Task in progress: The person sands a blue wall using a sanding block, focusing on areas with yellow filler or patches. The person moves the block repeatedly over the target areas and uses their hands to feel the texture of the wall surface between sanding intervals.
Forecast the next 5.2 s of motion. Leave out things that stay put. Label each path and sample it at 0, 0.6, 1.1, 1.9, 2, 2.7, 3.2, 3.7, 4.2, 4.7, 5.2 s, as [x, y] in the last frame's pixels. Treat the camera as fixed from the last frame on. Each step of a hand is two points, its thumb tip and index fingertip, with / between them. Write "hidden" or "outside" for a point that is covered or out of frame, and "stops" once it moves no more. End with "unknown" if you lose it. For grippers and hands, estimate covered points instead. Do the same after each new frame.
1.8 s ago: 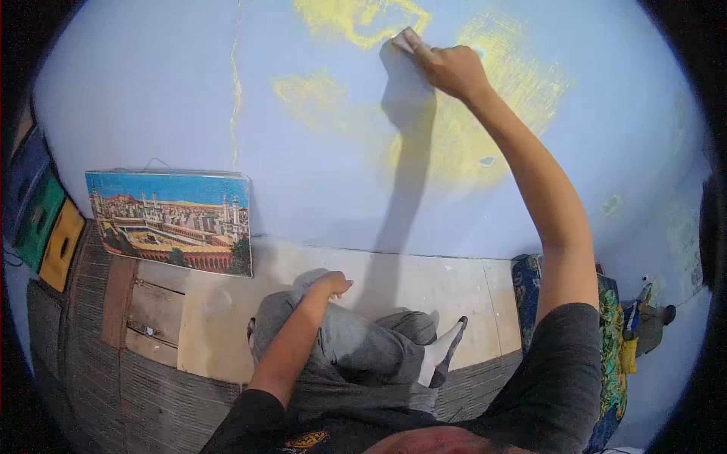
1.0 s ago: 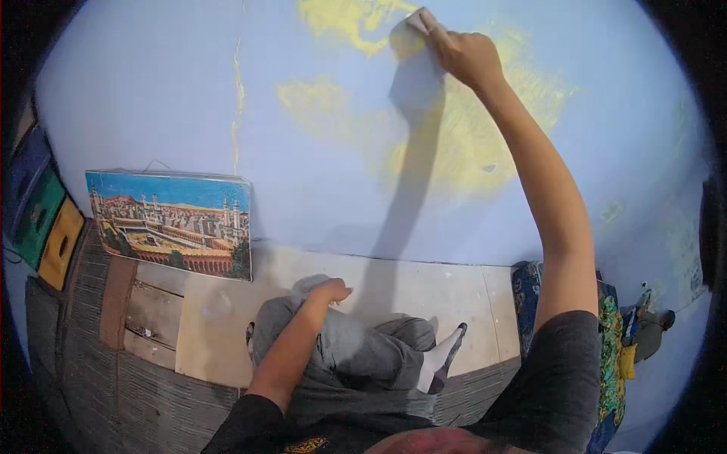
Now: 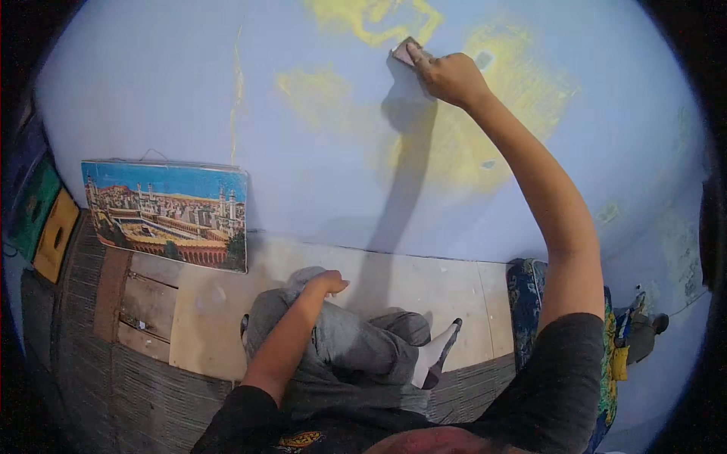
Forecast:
small folded brown sandpaper: [407, 51] [400, 49] [414, 36] [411, 41] [421, 31] [424, 23] [421, 28] [427, 25] [429, 13] [432, 26] [434, 32]
right hand: [428, 68]/[410, 45] [422, 64]/[405, 42] [432, 54]/[418, 28] [435, 57]/[416, 33] [444, 46]/[421, 23] [447, 39]/[421, 17] [445, 42]/[421, 20] [450, 41]/[425, 20] [452, 30]/[430, 4] [454, 36]/[442, 16] [449, 44]/[443, 28]

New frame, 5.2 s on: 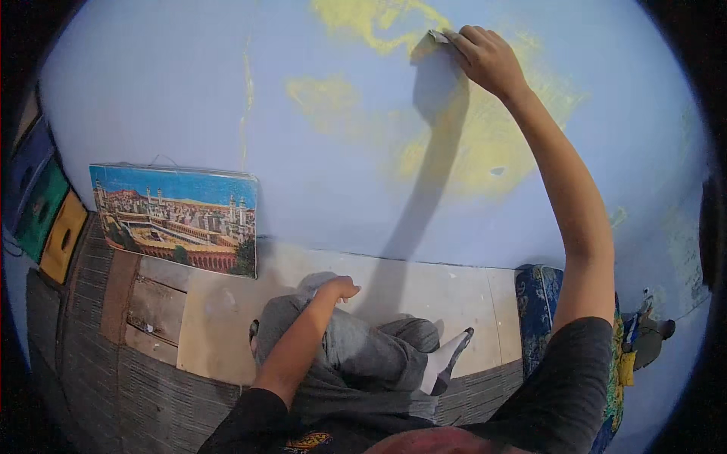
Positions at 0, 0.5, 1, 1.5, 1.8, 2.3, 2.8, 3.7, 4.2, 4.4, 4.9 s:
small folded brown sandpaper: [441, 37] [425, 27] [439, 15] [435, 21] [436, 22] [442, 38] [460, 25] [428, 49] [436, 40] [431, 56] [440, 55]
right hand: [456, 49]/[449, 34] [437, 38]/[428, 23] [444, 21]/[442, 14] [439, 27]/[441, 22] [440, 29]/[436, 18] [431, 49]/[418, 33] [451, 36]/[439, 19] [420, 59]/[406, 46] [424, 48]/[416, 34] [423, 69]/[412, 53] [429, 64]/[419, 47]

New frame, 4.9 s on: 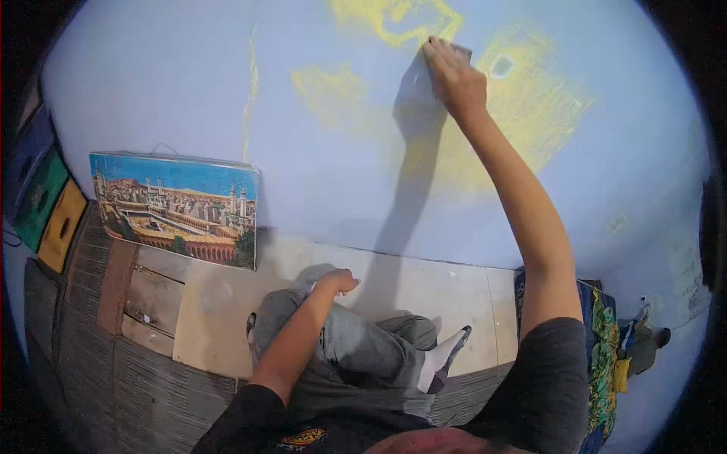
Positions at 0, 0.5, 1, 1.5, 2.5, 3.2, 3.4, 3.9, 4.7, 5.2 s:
small folded brown sandpaper: [451, 52] [474, 27] [472, 46] [449, 45] [475, 33] [449, 26] [531, 84] [470, 60] [440, 28] [495, 121]
left hand: [359, 282]/[346, 290] [354, 283]/[342, 290] [360, 282]/[346, 289] [358, 283]/[344, 291] [345, 286]/[338, 291] [338, 285]/[326, 291] [346, 287]/[333, 294] [353, 284]/[341, 291] [347, 281]/[334, 291] [342, 285]/[330, 290]
right hand: [439, 60]/[430, 43] [464, 32]/[453, 15] [467, 54]/[455, 38] [444, 62]/[427, 45] [470, 30]/[472, 20] [444, 34]/[429, 22] [524, 93]/[516, 74] [468, 69]/[457, 54] [436, 46]/[420, 32] [489, 133]/[482, 119]

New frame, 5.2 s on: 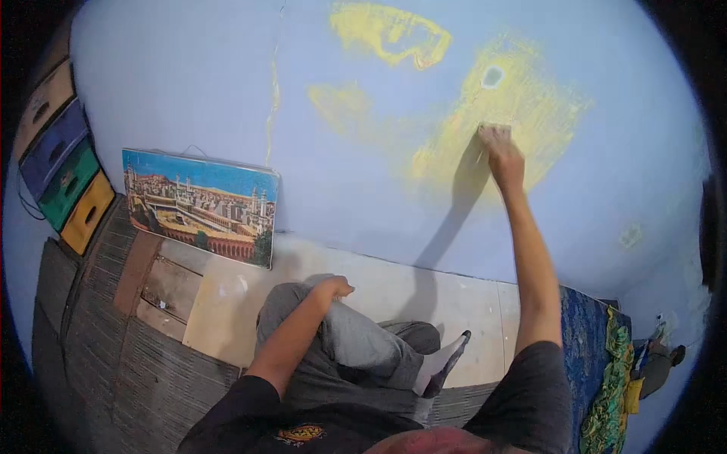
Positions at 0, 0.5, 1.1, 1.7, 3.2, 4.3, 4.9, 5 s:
small folded brown sandpaper: [495, 133] [376, 298] [384, 289] [380, 295] [367, 292] [358, 222] [408, 36] [416, 46]
left hand: [353, 290]/[342, 294] [350, 293]/[336, 296] [350, 298]/[337, 302] [345, 296]/[331, 300] [343, 301]/[331, 299] [359, 225]/[356, 220] [410, 49]/[427, 35] [417, 58]/[436, 45]
right hand: [490, 145]/[482, 131] [378, 299]/[380, 296] [385, 293]/[388, 291] [378, 296]/[382, 293] [378, 297]/[381, 292] [365, 289]/[359, 295] [355, 318]/[357, 311] [355, 317]/[358, 309]

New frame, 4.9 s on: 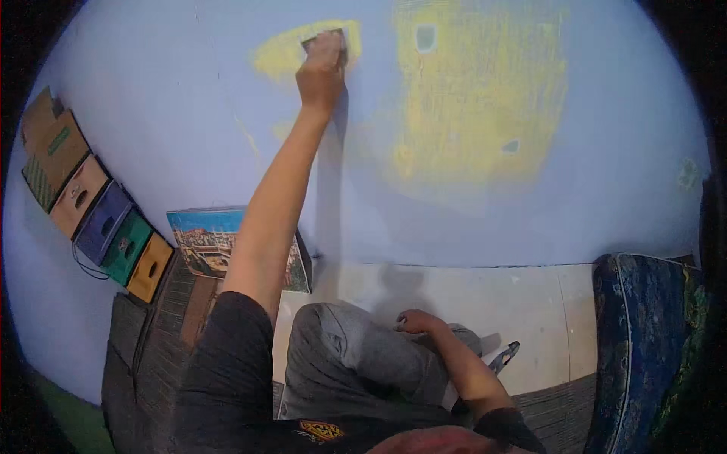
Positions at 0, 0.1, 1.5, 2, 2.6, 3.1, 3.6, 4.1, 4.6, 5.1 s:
small folded brown sandpaper: [324, 43] [336, 48] [265, 56] [380, 30] [274, 54] [313, 34] [334, 36] [257, 47] [384, 29] [278, 107]
left hand: [336, 53]/[339, 33] [346, 58]/[352, 37] [276, 65]/[278, 45] [393, 42]/[400, 24] [273, 66]/[281, 45] [320, 46]/[327, 24] [333, 54]/[343, 42] [266, 59]/[270, 37] [384, 41]/[394, 28] [286, 113]/[290, 95]
right hand: [393, 330]/[400, 322] [393, 329]/[401, 321] [401, 325]/[409, 320] [401, 325]/[409, 319] [401, 325]/[409, 320] [400, 325]/[408, 318] [408, 325]/[416, 320] [399, 327]/[408, 323] [408, 322]/[415, 318] [406, 324]/[415, 322]

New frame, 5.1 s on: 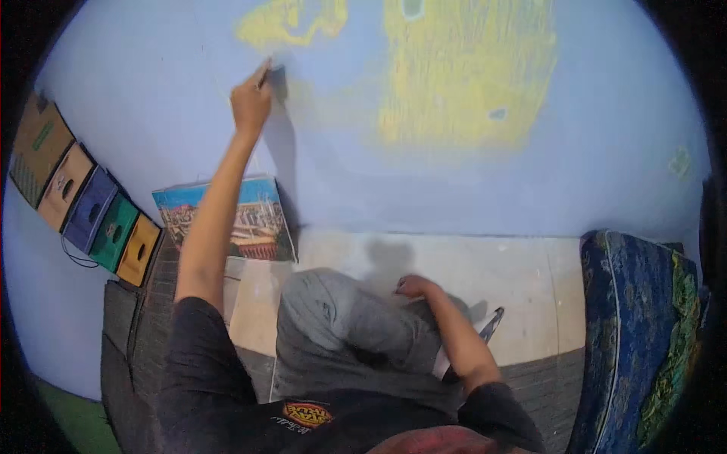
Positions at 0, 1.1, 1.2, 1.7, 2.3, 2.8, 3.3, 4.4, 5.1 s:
small folded brown sandpaper: [265, 72] [382, 263] [384, 265] [384, 262] [384, 266] [380, 269] [383, 271] [389, 276] [388, 281]
left hand: [272, 77]/[277, 59] [377, 255]/[377, 258] [378, 256]/[378, 259] [378, 257]/[379, 254] [376, 251]/[378, 256] [374, 254]/[378, 257] [379, 254]/[380, 261] [386, 263]/[384, 270] [391, 267]/[390, 272]
right hand: [395, 291]/[403, 289] [401, 260]/[407, 239] [399, 262]/[405, 240] [384, 274]/[393, 246] [385, 282]/[389, 252] [376, 287]/[383, 253] [390, 268]/[394, 257] [392, 272]/[397, 263] [395, 271]/[402, 268]

